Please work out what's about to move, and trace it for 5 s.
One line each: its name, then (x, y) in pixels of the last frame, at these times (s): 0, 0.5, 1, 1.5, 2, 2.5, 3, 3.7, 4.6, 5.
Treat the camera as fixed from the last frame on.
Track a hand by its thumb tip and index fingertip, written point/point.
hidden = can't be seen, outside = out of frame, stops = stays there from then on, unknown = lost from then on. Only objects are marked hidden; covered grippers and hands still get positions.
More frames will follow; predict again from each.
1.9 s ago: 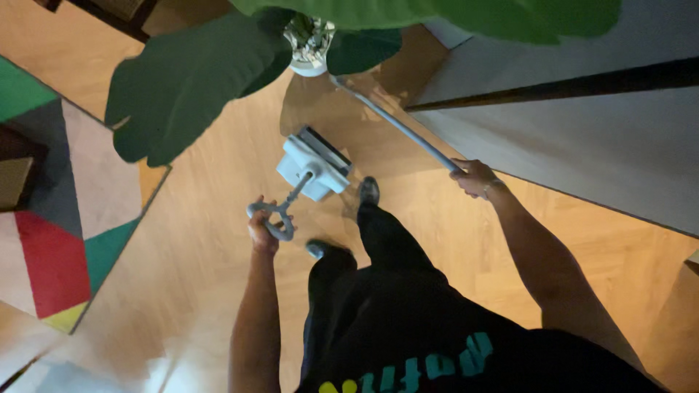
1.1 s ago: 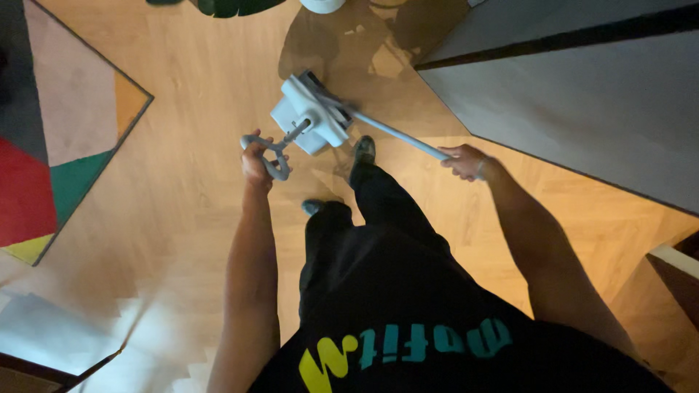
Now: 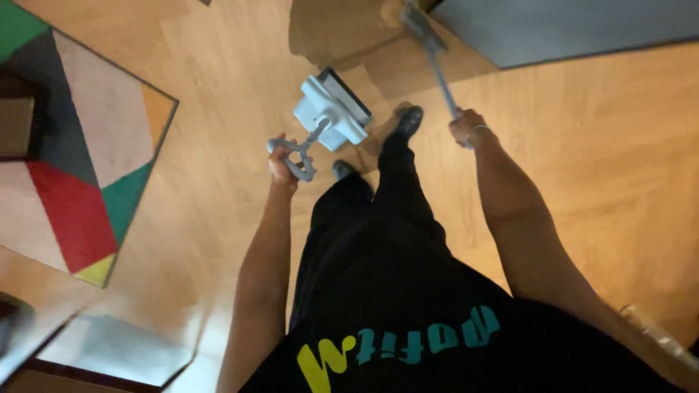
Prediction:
light blue long-handled dustpan: (329, 116) (345, 127) (381, 139) (404, 153) (403, 168) (388, 180) (360, 199) (321, 204) (265, 277) (240, 336)
light blue broom: (439, 74) (443, 117) (444, 157) (541, 138) (477, 180) (452, 199) (475, 203) (424, 154) (331, 163) (193, 234)
left hand: (286, 149)/(283, 136) (289, 155)/(288, 141) (331, 161)/(325, 145) (347, 179)/(341, 163) (355, 194)/(348, 177) (343, 202)/(339, 185) (329, 211)/(327, 193) (278, 242)/(275, 227) (222, 300)/(240, 278) (164, 370)/(180, 330)
right hand: (453, 124)/(452, 118) (487, 176)/(483, 158) (482, 193)/(476, 186) (538, 183)/(536, 183) (523, 222)/(518, 211) (475, 237)/(471, 230) (472, 248)/(468, 244) (433, 190)/(436, 182) (364, 177)/(365, 172) (202, 228)/(211, 231)

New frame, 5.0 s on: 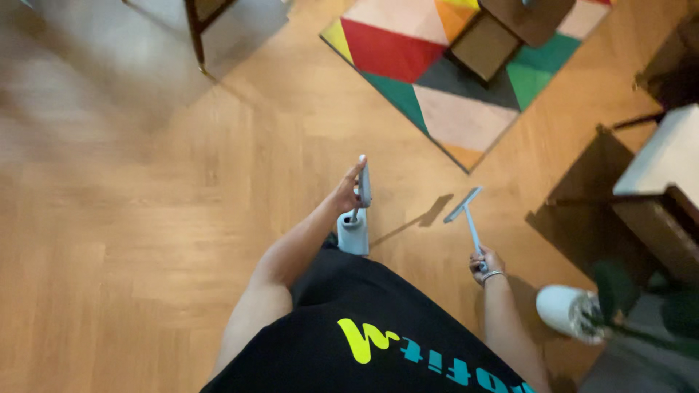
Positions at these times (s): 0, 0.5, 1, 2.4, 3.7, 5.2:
light blue long-handled dustpan: (354, 224) (309, 122) (310, 3) outside outside outside
light blue broom: (472, 227) (422, 107) outside outside outside outside
left hand: (364, 159)/(366, 167) (318, 75)/(315, 86) outside outside outside outside
right hand: (477, 236)/(474, 244) (434, 138)/(428, 146) outside/(420, 3) outside outside outside

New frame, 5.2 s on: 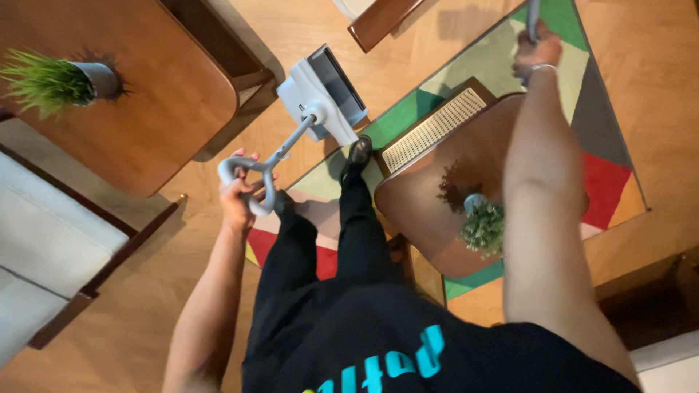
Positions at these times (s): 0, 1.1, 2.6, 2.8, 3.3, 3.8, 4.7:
light blue long-handled dustpan: (316, 107) (279, 172) (236, 189) (241, 167) (252, 139) (244, 159) (246, 166)
light blue broom: (533, 16) (424, 156) (294, 109) (224, 6) outside (293, 84) (304, 61)
left hand: (247, 187)/(243, 153) (239, 206)/(234, 168) (205, 241)/(197, 212) (218, 239)/(210, 214) (262, 237)/(250, 219) (249, 227)/(235, 208) (267, 183)/(254, 165)
right hand: (518, 22)/(532, 11) (490, 212)/(484, 188) (351, 164)/(351, 137) (277, 59)/(269, 29) (269, 9)/outside (365, 49)/(357, 41) (405, 74)/(395, 55)

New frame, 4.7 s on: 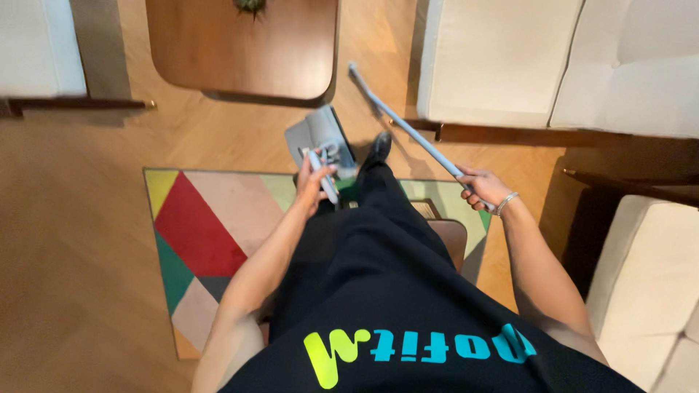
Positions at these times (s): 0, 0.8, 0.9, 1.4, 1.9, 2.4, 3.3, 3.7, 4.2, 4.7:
light blue long-handled dustpan: (320, 147) (415, 5) outside outside outside outside outside outside outside outside
light blue broom: (406, 127) (458, 8) outside outside outside outside outside outside outside outside
left hand: (330, 169)/(319, 151) outside outside outside outside outside outside outside outside outside
right hand: (457, 178)/(451, 165) (482, 80)/(478, 69) (480, 66)/(476, 54) outside outside outside outside outside outside outside

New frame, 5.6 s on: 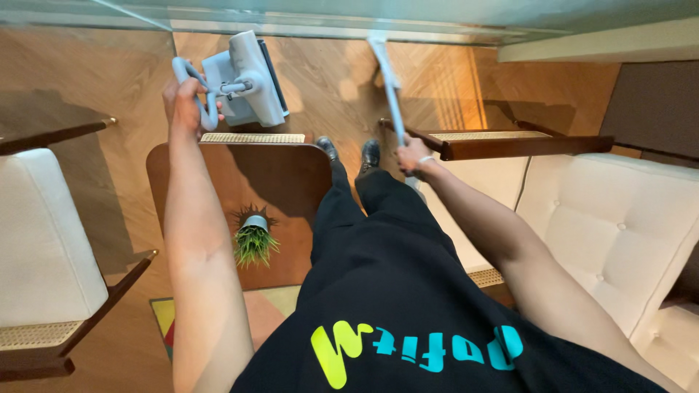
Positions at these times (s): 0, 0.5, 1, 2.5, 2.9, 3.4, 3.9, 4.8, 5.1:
light blue long-handled dustpan: (246, 83) (241, 88) (252, 91) (339, 154) (380, 198) (352, 331) (318, 379) outside (156, 385)
light blue broom: (392, 98) (337, 97) (342, 110) (417, 155) (420, 202) (393, 308) (368, 353) (311, 378) (283, 368)
left hand: (198, 84)/(200, 67) (198, 91)/(193, 65) (205, 99)/(197, 70) (328, 133)/(322, 129) (354, 208)/(345, 175) (336, 345)/(335, 314) (294, 387)/(297, 360) outside/(141, 376) (152, 392)/(146, 366)
right hand: (393, 146)/(391, 138) (378, 138)/(373, 125) (398, 143)/(387, 133) (413, 179)/(413, 180) (418, 221)/(412, 222) (389, 316)/(396, 323) (367, 362)/(371, 371) outside/(304, 388) outside/(279, 386)

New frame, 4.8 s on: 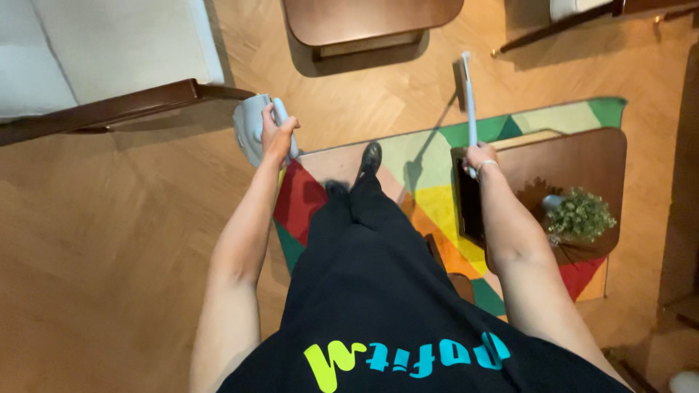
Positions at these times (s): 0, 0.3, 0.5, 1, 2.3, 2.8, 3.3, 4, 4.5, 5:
light blue long-handled dustpan: (259, 131) (288, 114) (297, 107) (262, 131) (215, 140) (196, 146) (187, 138) (188, 141) (187, 144) (164, 175)
light blue broom: (472, 111) (430, 115) (368, 128) (397, 130) (298, 143) (252, 47) (257, 47) (265, 48) (280, 105) (244, 180)
left hand: (298, 115)/(273, 94) (286, 107)/(275, 95) (271, 111)/(261, 91) (227, 135)/(224, 114) (183, 159)/(177, 136) (139, 196)/(128, 176) (130, 203)/(121, 181) (145, 187)/(137, 172) (141, 190)/(133, 175) (127, 190)/(118, 170)
right hand: (463, 142)/(462, 140) (428, 151)/(426, 152) (391, 163)/(390, 153) (386, 168)/(390, 161) (331, 180)/(330, 166) (271, 81)/(270, 52) (220, 35)/(227, 27) (302, 95)/(306, 83) (307, 151)/(312, 135) (266, 209)/(270, 196)

